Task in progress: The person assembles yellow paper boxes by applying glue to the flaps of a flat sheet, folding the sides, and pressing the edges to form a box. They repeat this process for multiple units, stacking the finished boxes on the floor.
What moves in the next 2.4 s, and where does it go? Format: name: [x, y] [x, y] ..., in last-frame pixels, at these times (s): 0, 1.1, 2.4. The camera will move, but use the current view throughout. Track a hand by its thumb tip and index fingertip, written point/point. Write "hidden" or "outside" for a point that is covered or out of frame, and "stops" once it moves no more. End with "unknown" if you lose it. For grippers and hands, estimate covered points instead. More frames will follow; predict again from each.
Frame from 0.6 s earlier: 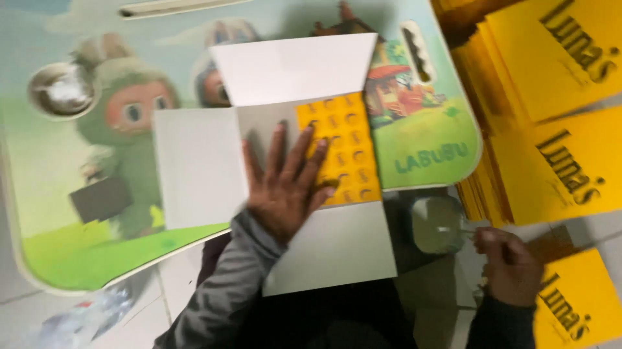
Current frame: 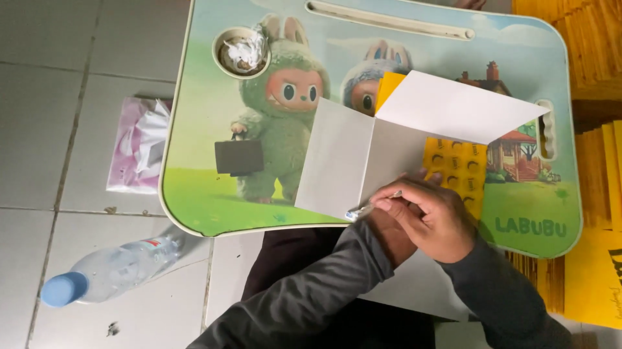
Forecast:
small metal glue spoon: [367, 207] [317, 189] [456, 180]
left hand: [378, 199]/[372, 193] [453, 225]/[460, 200] [303, 178]/[312, 138]
right hand: [374, 196]/[366, 196] [321, 185]/[317, 191] [494, 178]/[478, 170]

